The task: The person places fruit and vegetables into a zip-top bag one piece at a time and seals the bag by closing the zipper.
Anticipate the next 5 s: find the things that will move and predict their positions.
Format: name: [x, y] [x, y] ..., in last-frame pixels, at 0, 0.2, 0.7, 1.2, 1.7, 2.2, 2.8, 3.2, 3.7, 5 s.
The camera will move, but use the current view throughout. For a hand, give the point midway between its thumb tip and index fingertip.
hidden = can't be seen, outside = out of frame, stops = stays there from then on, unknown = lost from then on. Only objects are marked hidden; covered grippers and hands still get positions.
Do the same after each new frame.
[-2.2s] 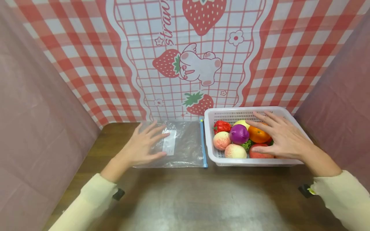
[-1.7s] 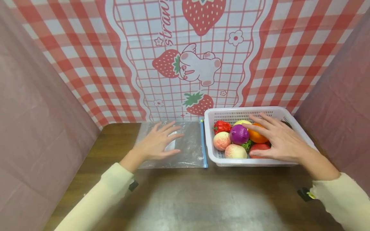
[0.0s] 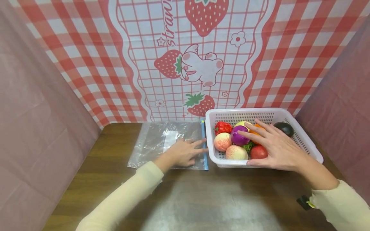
clear zip-top bag with blue zipper: [170, 146] [170, 146] [169, 146] [167, 146] [166, 146] [164, 144] [166, 142] [168, 143] [170, 145] [170, 156]
left hand: [207, 154] [206, 155] [204, 155] [200, 154] [198, 149] [195, 141] [193, 135] [193, 135] [194, 135] [201, 139]
right hand: [246, 148] [246, 148] [246, 148] [245, 149] [245, 149] [244, 145] [243, 147] [240, 147] [236, 146] [222, 148]

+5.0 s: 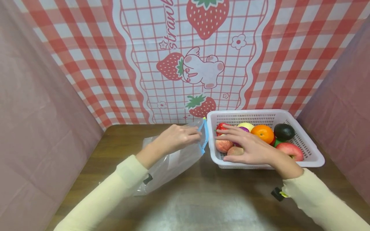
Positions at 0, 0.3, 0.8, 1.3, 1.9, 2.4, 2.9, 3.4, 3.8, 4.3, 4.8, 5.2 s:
clear zip-top bag with blue zipper: [172, 157] [174, 158] [176, 158] [178, 162] [181, 163] [188, 162] [186, 163] [184, 162] [187, 155] [185, 157] stops
left hand: [203, 139] [204, 141] [205, 143] [206, 143] [201, 144] [190, 142] [197, 147] [198, 141] [186, 132] [191, 136] [195, 138] [194, 139]
right hand: [223, 149] [219, 148] [218, 148] [220, 147] [222, 145] [234, 141] [229, 142] [227, 143] [232, 142] [230, 144] [247, 132] [254, 133]

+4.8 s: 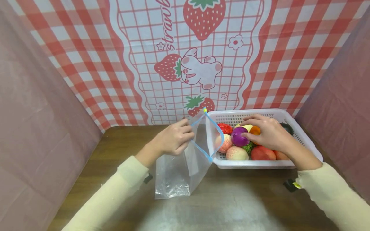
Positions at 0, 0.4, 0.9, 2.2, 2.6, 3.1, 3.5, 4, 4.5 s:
orange: [256, 132] [258, 134] [258, 135] [216, 134] [210, 139] [186, 162] stops
purple cabbage: [240, 136] [240, 136] [240, 136] [240, 136] [240, 136] [240, 136] [237, 136] [236, 135] [235, 130]
right hand: [246, 132] [253, 133] [256, 135] [214, 135] [213, 139] [217, 137] [230, 130] [235, 137] [234, 130]

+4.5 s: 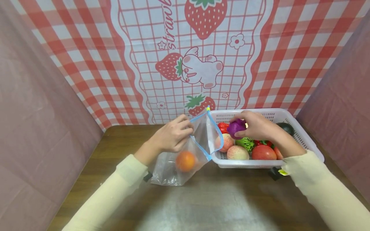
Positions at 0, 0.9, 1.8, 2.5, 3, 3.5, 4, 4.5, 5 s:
purple cabbage: [236, 129] [206, 138] [196, 151] [196, 151] [196, 148] stops
pink and cream peach: [224, 142] [224, 142] [224, 142] [224, 143] [224, 142] [224, 142] [228, 136] [230, 125] [223, 121]
left hand: [193, 135] [193, 135] [193, 136] [193, 135] [189, 133] [183, 133] [184, 132] stops
right hand: [235, 130] [212, 132] [228, 135] [224, 142] [222, 141] [221, 139] [226, 135] [231, 124] [227, 122]

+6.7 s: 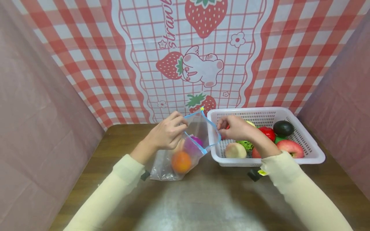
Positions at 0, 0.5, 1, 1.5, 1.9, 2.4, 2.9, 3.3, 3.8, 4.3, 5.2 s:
pale cream peach: [235, 151] [236, 151] [235, 151] [236, 149] [232, 133] [210, 128] [206, 130] [202, 136] stops
right hand: [223, 132] [232, 151] [233, 154] [233, 151] [232, 133] [213, 128] [207, 129] [215, 129] [220, 128] [239, 142] [240, 140]

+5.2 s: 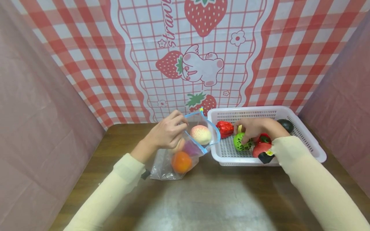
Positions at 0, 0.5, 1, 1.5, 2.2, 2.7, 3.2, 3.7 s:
bumpy green artichoke: [242, 142] [231, 123] [216, 128] [206, 139] [192, 150] stops
right hand: [240, 139] [232, 122] [217, 126] [208, 133] [225, 125] [237, 125] [239, 129] [238, 128]

